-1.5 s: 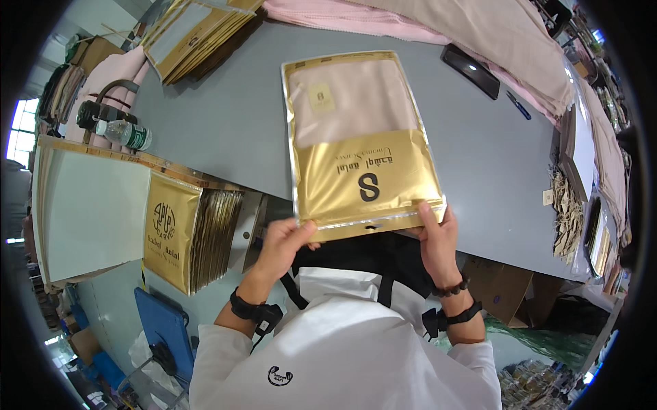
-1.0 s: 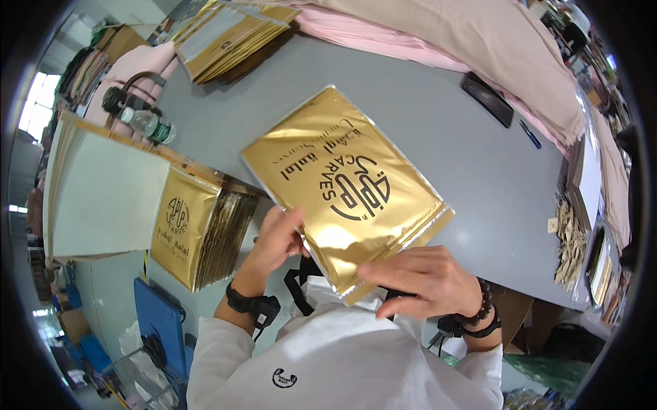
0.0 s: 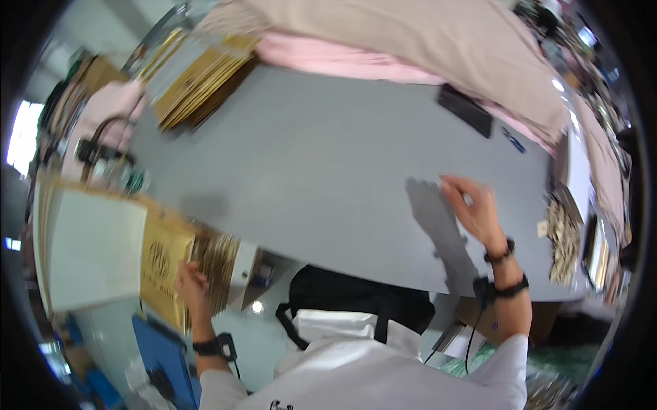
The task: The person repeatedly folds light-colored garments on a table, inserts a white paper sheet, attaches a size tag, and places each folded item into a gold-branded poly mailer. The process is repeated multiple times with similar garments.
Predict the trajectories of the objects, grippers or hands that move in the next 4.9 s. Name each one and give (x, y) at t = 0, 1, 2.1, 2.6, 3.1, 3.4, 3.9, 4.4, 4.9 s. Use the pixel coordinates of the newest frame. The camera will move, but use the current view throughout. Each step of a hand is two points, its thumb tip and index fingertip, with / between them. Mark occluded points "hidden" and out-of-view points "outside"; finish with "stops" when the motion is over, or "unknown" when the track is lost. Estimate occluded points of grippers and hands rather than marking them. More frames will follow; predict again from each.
light pink scarf: (431, 33) (453, 26) (479, 33) (465, 34) (481, 19) (452, 6) (384, 30) (441, 42) (528, 99)
left hand: (179, 260)/(196, 265) (435, 82)/(432, 85) (429, 19)/(416, 26) (473, 98)/(463, 109) outside outside (191, 43)/(191, 45) (411, 118)/(428, 108) (315, 101)/(321, 87)
right hand: (450, 190)/(449, 182) (502, 74)/(504, 77) (518, 92)/(520, 81) (601, 165)/(606, 156) (581, 222)/(585, 211) (587, 236)/(589, 228) (600, 218)/(600, 210) (453, 131)/(447, 75) unknown

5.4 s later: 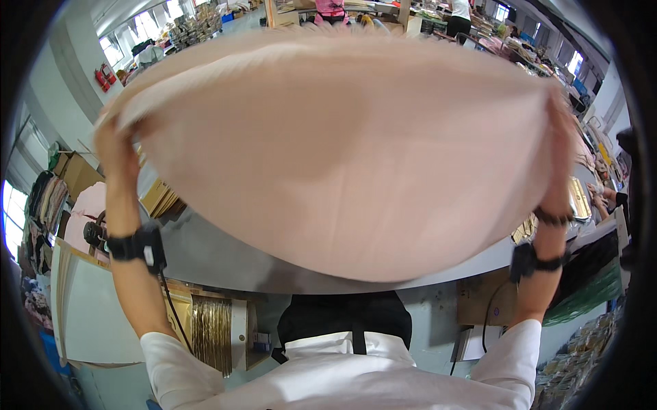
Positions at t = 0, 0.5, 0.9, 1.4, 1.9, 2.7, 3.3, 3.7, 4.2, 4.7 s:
light pink scarf: (344, 154) (333, 107) (336, 235) (330, 233) (325, 229) (336, 233) (334, 257) (335, 255) (343, 254) (343, 254)
left hand: (117, 112)/(125, 97) (53, 164)/(48, 144) (198, 304)/(201, 294) (226, 198)/(225, 203) (195, 225)/(193, 219) (228, 162)/(220, 164) (219, 281)/(213, 271) (219, 273)/(214, 263) (217, 277)/(211, 265) (216, 277)/(210, 266)
right hand: (548, 106)/(540, 91) (609, 161)/(602, 138) (456, 307)/(456, 307) (429, 172)/(436, 169) (454, 204)/(455, 203) (432, 148)/(438, 147) (449, 266)/(450, 258) (425, 234)/(427, 215) (484, 162)/(489, 157) (495, 157)/(501, 154)

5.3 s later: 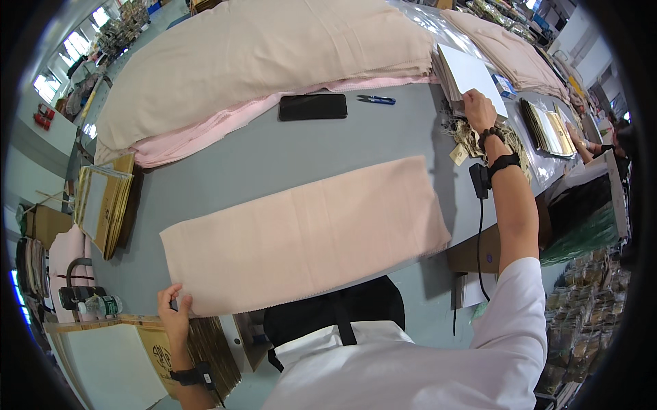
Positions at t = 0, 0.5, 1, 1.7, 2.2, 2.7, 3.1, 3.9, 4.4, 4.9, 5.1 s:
light pink scarf: (310, 238) (310, 238) (349, 225) (252, 262) (244, 254) (270, 249) (301, 242) (312, 220) stops
white paper sheet: (472, 78) (281, 183) (239, 256) (187, 234) hidden hidden hidden hidden hidden hidden hidden
cream size tag with string: (459, 154) (459, 154) (459, 154) (459, 154) (459, 154) (459, 154) (459, 154) (454, 162) (430, 201) (383, 240) (327, 225)
left hand: (189, 296)/(179, 287) (194, 264)/(214, 263) (189, 280)/(191, 278) (192, 264)/(205, 261) (183, 255)/(170, 243) (203, 263)/(196, 245) (232, 250)/(225, 230) (240, 246)/(234, 229) (243, 264)/(240, 252) (264, 274)/(259, 259) (266, 275)/(262, 259)
right hand: (465, 93)/(467, 94) (376, 250)/(364, 245) (441, 211)/(451, 203) (239, 288)/(228, 272) (286, 261)/(280, 253) (329, 205)/(330, 195) (357, 189)/(366, 168) (455, 169)/(458, 152) (427, 227)/(433, 201) (389, 248)/(385, 236) (349, 236)/(342, 226)

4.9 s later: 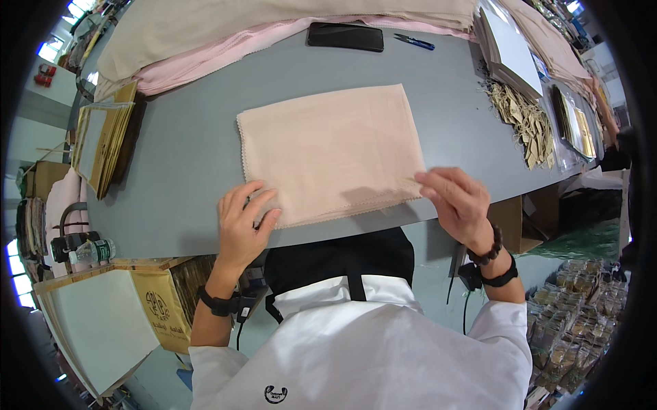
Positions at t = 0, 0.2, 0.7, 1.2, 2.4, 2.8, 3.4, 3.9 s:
cream size tag with string: (416, 184) (356, 158) (368, 163) stops
left hand: (273, 211)/(270, 193) (275, 213)/(272, 194) (270, 213)/(269, 195) (269, 213)/(269, 195) (339, 244)/(337, 237) (347, 240)/(346, 239) (339, 241)/(339, 242) (335, 237)/(335, 238)
right hand: (419, 195)/(419, 181) (379, 175)/(373, 162) (484, 114)/(486, 109) (469, 126)/(470, 120) (359, 227)/(354, 226) (360, 232)/(355, 232) (370, 243)/(371, 235) (351, 238)/(348, 232)

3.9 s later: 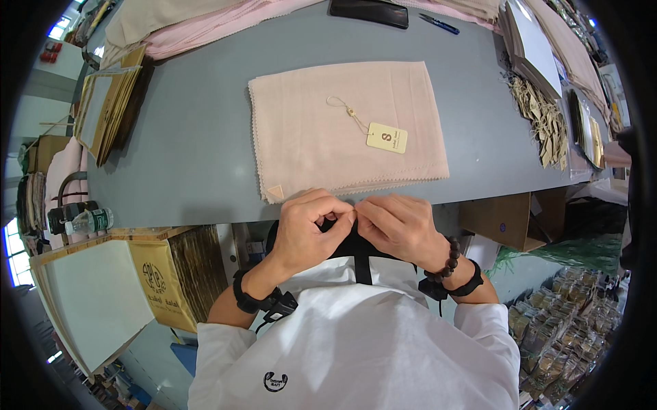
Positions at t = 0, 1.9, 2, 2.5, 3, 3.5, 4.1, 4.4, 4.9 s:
cream size tag with string: (387, 137) (356, 168) (358, 166) (331, 152) (339, 177) (346, 136) (352, 95) (336, 130) (332, 138)
small dark safety pin: (354, 208) (306, 167) (305, 167) (308, 178) (301, 166) (282, 162) (289, 176) (291, 183) (283, 195)
left hand: (347, 213)/(347, 213) (299, 172)/(295, 169) (299, 172)/(294, 169) (305, 178)/(301, 172) (289, 172)/(287, 171) (279, 165)/(278, 165) (275, 198)/(275, 186) (277, 200)/(273, 191) (274, 191)/(268, 190)
right hand: (363, 214)/(362, 208) (319, 164)/(323, 158) (320, 163)/(325, 156) (314, 178)/(317, 176) (321, 170)/(320, 165) (298, 174)/(296, 160) (370, 95)/(366, 91) (306, 179)/(301, 176) (302, 189)/(290, 189)

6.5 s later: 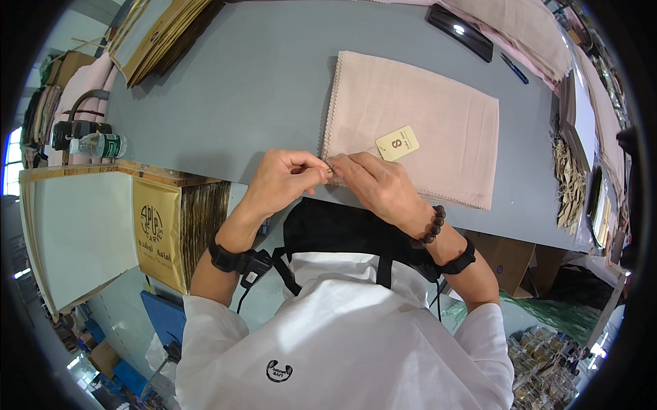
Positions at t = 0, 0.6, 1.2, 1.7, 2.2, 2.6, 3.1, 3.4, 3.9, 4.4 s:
light pink scarf: (413, 130) (410, 129) (449, 127) (456, 127) (456, 127) (456, 127) (443, 133) (433, 154) (418, 169) (416, 163)
cream size tag with string: (397, 143) (397, 144) (442, 140) (442, 140) (442, 140) (442, 140) (433, 142) (421, 170) (388, 192) (381, 160)
gold mailer with clear window: (147, 31) (145, 30) (144, 29) (198, 51) (268, 49) (289, 50) (300, 42) (301, 43) (324, 51) (307, 57)
left hand: (324, 171)/(329, 173) (315, 173)/(316, 176) (141, 74)/(139, 76) (248, 103)/(244, 110) (291, 130)/(288, 131) (291, 127)/(289, 130) (308, 125)/(315, 108) (337, 106)/(329, 100) (341, 126)/(336, 115) (326, 141)/(321, 126)
right hand: (344, 179)/(338, 164) (339, 185)/(333, 172) (383, 164)/(382, 155) (332, 160)/(323, 138) (317, 136)/(313, 114) (319, 134)/(317, 124) (420, 79)/(429, 57) (395, 114)/(398, 95) (359, 152)/(357, 132) (357, 115)/(355, 106)

